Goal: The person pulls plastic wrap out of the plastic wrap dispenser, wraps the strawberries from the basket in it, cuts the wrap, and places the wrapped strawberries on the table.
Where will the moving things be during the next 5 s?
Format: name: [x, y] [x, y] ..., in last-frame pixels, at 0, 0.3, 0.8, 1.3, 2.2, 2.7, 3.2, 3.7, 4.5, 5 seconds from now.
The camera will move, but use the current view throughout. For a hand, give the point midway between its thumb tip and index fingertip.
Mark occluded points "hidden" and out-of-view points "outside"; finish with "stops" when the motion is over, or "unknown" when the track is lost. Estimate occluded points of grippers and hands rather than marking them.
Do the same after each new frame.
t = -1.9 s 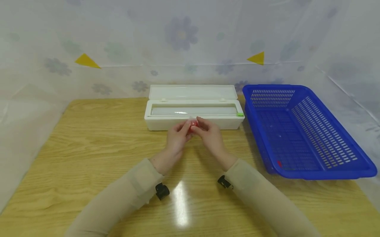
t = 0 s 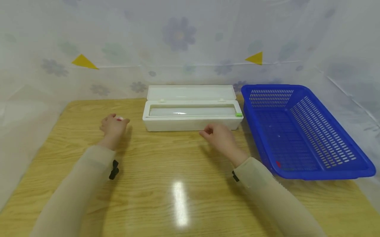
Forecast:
clear plastic wrap sheet: hidden hidden hidden hidden [189, 109] [188, 105] [189, 105] [190, 115] [192, 140] [193, 148]
left hand: [122, 115] [139, 107] [161, 112] [159, 109] [157, 106] [152, 101] [146, 98] [141, 114] [144, 166] [149, 180]
right hand: [203, 134] [203, 134] [204, 135] [216, 120] [226, 109] [230, 100] [238, 95] [247, 109] [242, 162] [239, 178]

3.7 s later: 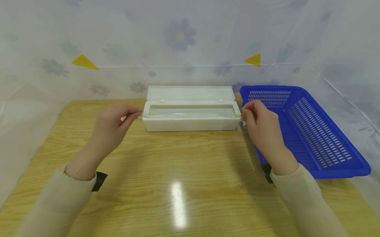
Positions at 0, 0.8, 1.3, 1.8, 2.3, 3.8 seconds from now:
clear plastic wrap sheet: [191, 115] [193, 140] [193, 148] [193, 149] [193, 150] [194, 152]
left hand: [142, 114] [146, 166] [150, 180] [153, 183] [153, 185] [153, 188]
right hand: [247, 110] [242, 162] [239, 177] [235, 179] [236, 180] [233, 185]

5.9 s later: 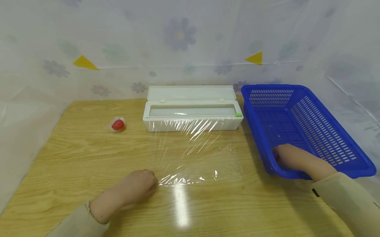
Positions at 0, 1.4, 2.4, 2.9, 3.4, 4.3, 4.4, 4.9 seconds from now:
red strawberry: hidden [208, 156] [193, 160] [192, 161] [192, 161] [194, 162] stops
clear plastic wrap sheet: [196, 153] [194, 152] [194, 150] [193, 146] stops
left hand: [153, 190] [152, 189] [154, 183] [154, 174] [151, 169] [188, 185] [193, 187] [192, 169]
right hand: [277, 158] [210, 158] [192, 162] [193, 169] [194, 162] [193, 161] [193, 160] [194, 157]

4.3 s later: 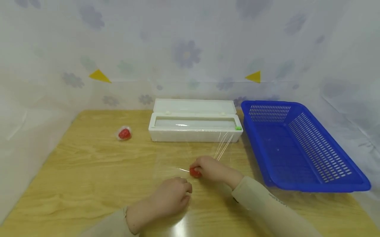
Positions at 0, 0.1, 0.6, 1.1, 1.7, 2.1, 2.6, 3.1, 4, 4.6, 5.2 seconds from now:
red strawberry: [195, 172] [196, 171] [197, 170] [198, 168] [203, 166] [200, 164] [195, 159] [194, 158] [196, 157] [195, 152] [194, 148]
clear plastic wrap sheet: [193, 157] [193, 157] [194, 154] [195, 150] [196, 147] [196, 146] [195, 144] [194, 143] [194, 142] [194, 140] [193, 138]
left hand: [190, 194] [194, 196] [194, 178] [195, 166] [203, 165] [202, 162] [198, 160] [198, 159] [194, 156] [192, 151] [191, 148]
right hand: [195, 171] [195, 170] [195, 167] [198, 165] [201, 160] [199, 159] [201, 162] [206, 159] [204, 160] [204, 152] [200, 152]

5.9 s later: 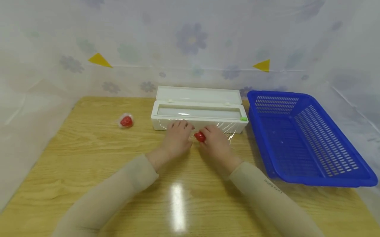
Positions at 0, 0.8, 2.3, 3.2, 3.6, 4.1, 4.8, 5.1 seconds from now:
clear plastic wrap sheet: [198, 128] [199, 127] [201, 130] [205, 131] stops
green sliding cutter: [244, 118] [244, 118] [244, 118] [244, 118] [244, 118] [243, 120] [227, 118] hidden
left hand: [193, 134] [195, 132] [190, 137] [198, 122] [234, 117] [244, 119] [229, 118] unknown
right hand: [202, 137] [210, 134] [232, 129] [237, 125] stops

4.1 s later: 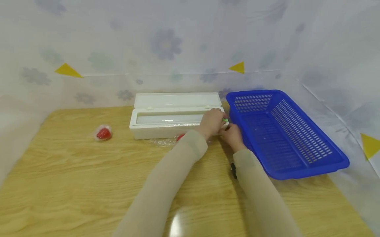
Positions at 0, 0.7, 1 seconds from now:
green sliding cutter: [225, 120] [210, 121] hidden
left hand: [226, 120] [212, 120] unknown

